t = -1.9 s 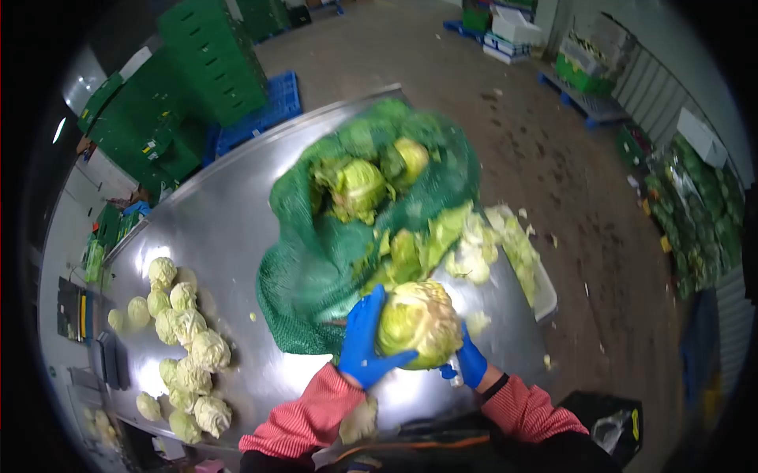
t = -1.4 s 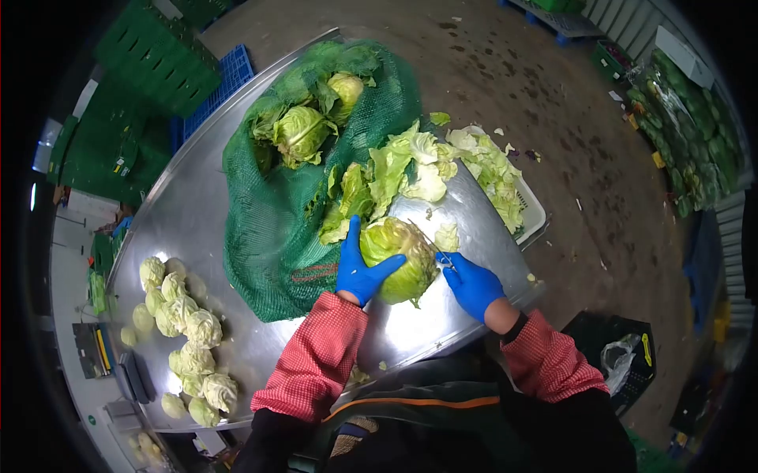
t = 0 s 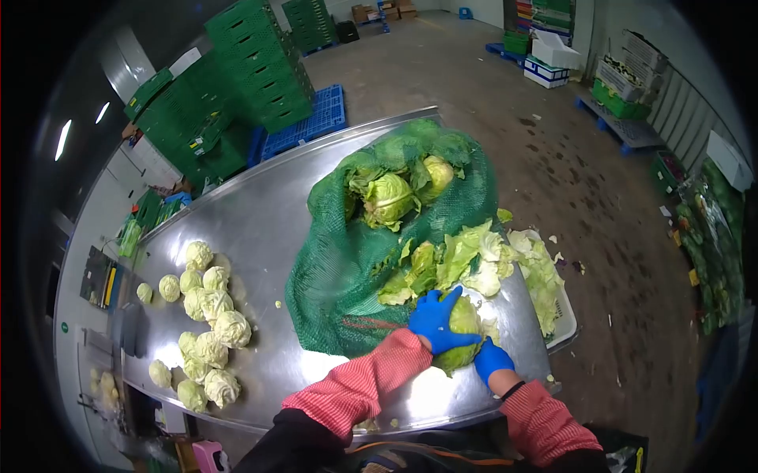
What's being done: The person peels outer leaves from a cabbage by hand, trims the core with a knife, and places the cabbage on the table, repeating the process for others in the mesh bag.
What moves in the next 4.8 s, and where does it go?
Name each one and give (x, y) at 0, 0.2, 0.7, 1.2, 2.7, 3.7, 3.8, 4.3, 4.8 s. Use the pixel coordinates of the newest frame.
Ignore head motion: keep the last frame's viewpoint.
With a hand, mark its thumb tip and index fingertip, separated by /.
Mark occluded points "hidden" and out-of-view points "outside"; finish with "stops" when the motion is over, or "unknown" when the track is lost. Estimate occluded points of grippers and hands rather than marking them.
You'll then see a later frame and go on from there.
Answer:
cabbage head: (456, 332) (454, 325) (440, 344) (443, 371) (416, 375) (439, 369) (440, 368) (428, 370) (446, 356)
small knife: hidden hidden (470, 357) (478, 313) hidden hidden hidden hidden (484, 358)
round cabbage stem-end slice: hidden hidden (461, 331) (444, 317) (391, 335) stops
left hand: (475, 337)/(456, 289) (473, 325)/(456, 281) (431, 365)/(422, 312) (439, 382)/(435, 333) (412, 380)/(393, 336) (431, 365)/(404, 340) (442, 366)/(419, 328) (414, 357)/(391, 341) (445, 361)/(428, 314)
right hand: (478, 350)/(482, 346) (479, 348)/(484, 343) (463, 355)/(468, 360) (479, 318)/(468, 339) (436, 370)/(473, 330) (457, 357)/(482, 340) (454, 357)/(481, 335) (469, 347)/(485, 340) (479, 371)/(488, 367)

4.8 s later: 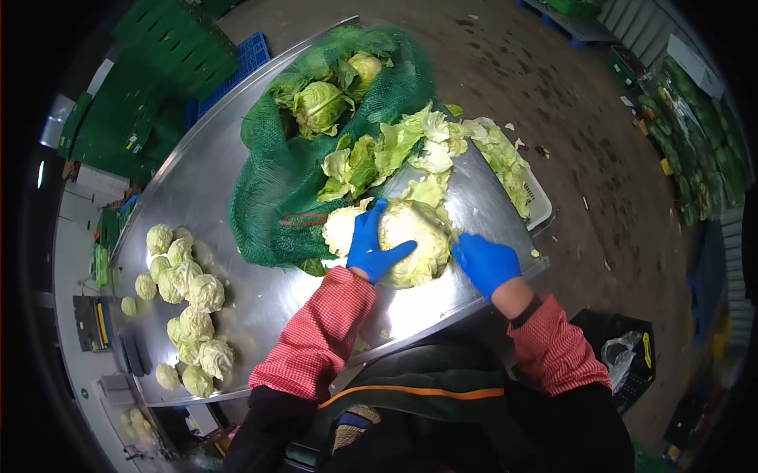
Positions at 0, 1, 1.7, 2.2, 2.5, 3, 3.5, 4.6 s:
cabbage head: (412, 242) (420, 257) (415, 250) (417, 257) (416, 274) (391, 258) (433, 248) (404, 270)
small knife: (454, 236) hidden (443, 246) (432, 196) (440, 204) (454, 219) (467, 234) hidden
left hand: (412, 248)/(381, 202) (419, 262)/(384, 221) (418, 253)/(375, 217) (425, 274)/(393, 225) (414, 300)/(386, 254) (397, 262)/(369, 224) (443, 258)/(402, 209) (410, 293)/(371, 246)
right hand: (452, 252)/(461, 246) (452, 200)/(462, 194) (462, 264)/(470, 264) (435, 235)/(450, 207) (446, 223)/(458, 206) (418, 223)/(441, 191) (464, 245)/(472, 239) (452, 225)/(466, 211)

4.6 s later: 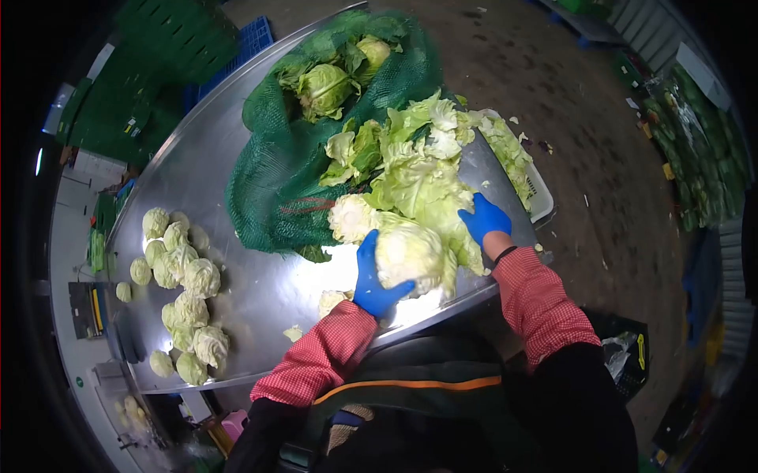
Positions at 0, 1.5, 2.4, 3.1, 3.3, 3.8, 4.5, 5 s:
cabbage head: (409, 259) (411, 253) (408, 239) (460, 227) (471, 226) (458, 228) (446, 240) (432, 240)
small knife: hidden (431, 230) hidden (478, 226) (501, 224) hidden hidden (489, 236)
left hand: (414, 283)/(375, 233) (413, 245)/(394, 211) (405, 265)/(375, 214) (471, 245)/(442, 187) (481, 245)/(447, 189) (470, 254)/(440, 195) (448, 266)/(424, 207) (432, 264)/(411, 207)
right hand: (457, 215)/(472, 201) (428, 243)/(432, 219) (431, 234)/(437, 196) (499, 255)/(500, 243) (503, 237)/(506, 235) (490, 227)/(493, 223) (468, 223)/(490, 212) (481, 256)/(490, 243)

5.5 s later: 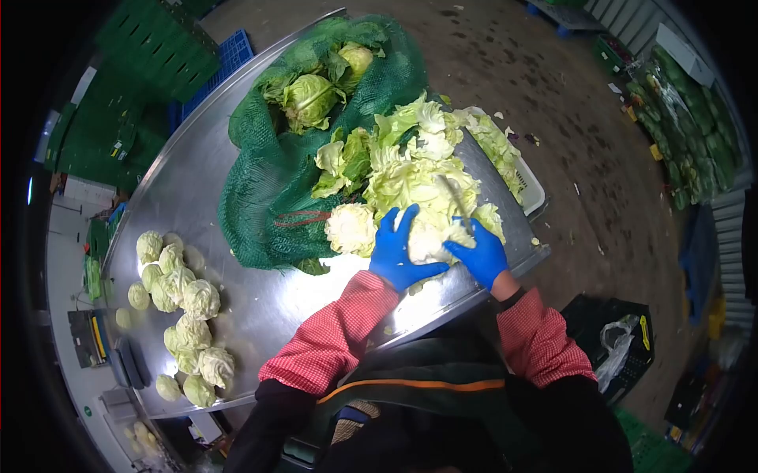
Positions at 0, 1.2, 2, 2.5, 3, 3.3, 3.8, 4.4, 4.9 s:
cabbage head: (435, 239) (344, 264) (377, 250) (376, 251) (367, 257) (374, 260) (358, 265) (386, 265) (394, 271)
small knife: (456, 203) (353, 215) (392, 238) (392, 221) (392, 207) (392, 199) (400, 198) (411, 197) (420, 221)
left hand: (442, 269)/(414, 207) (301, 248)/(341, 228) (394, 254)/(346, 216) (391, 260)/(349, 214) (377, 277)/(339, 228) (384, 280)/(348, 232) (367, 283)/(325, 238) (396, 286)/(360, 225) (365, 266)/(335, 237)
right hand: (448, 242)/(460, 217) (371, 267)/(377, 211) (416, 253)/(421, 251) (396, 226)/(411, 209) (381, 239)/(387, 220) (400, 221)/(408, 212) (414, 229)/(423, 218) (418, 229)/(429, 218) (411, 248)/(428, 218)

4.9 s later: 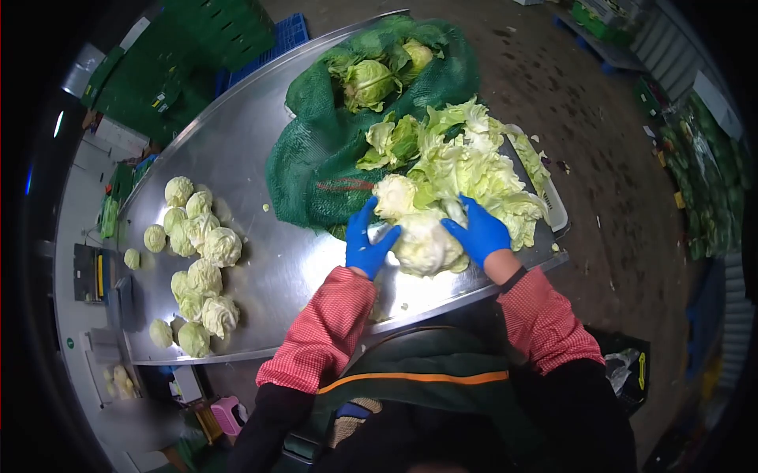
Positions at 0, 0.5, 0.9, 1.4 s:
cabbage head: (425, 242) (420, 238) (389, 232) (367, 226)
small knife: (457, 201) (445, 209) (427, 228) (400, 183)
left hand: (400, 233)/(377, 201) (384, 229)/(402, 228) (346, 225)/(391, 217) (353, 245)/(335, 193)
right hand: (446, 223)/(464, 202) (436, 231)/(458, 210) (408, 242)/(414, 199) (390, 229)/(400, 201)

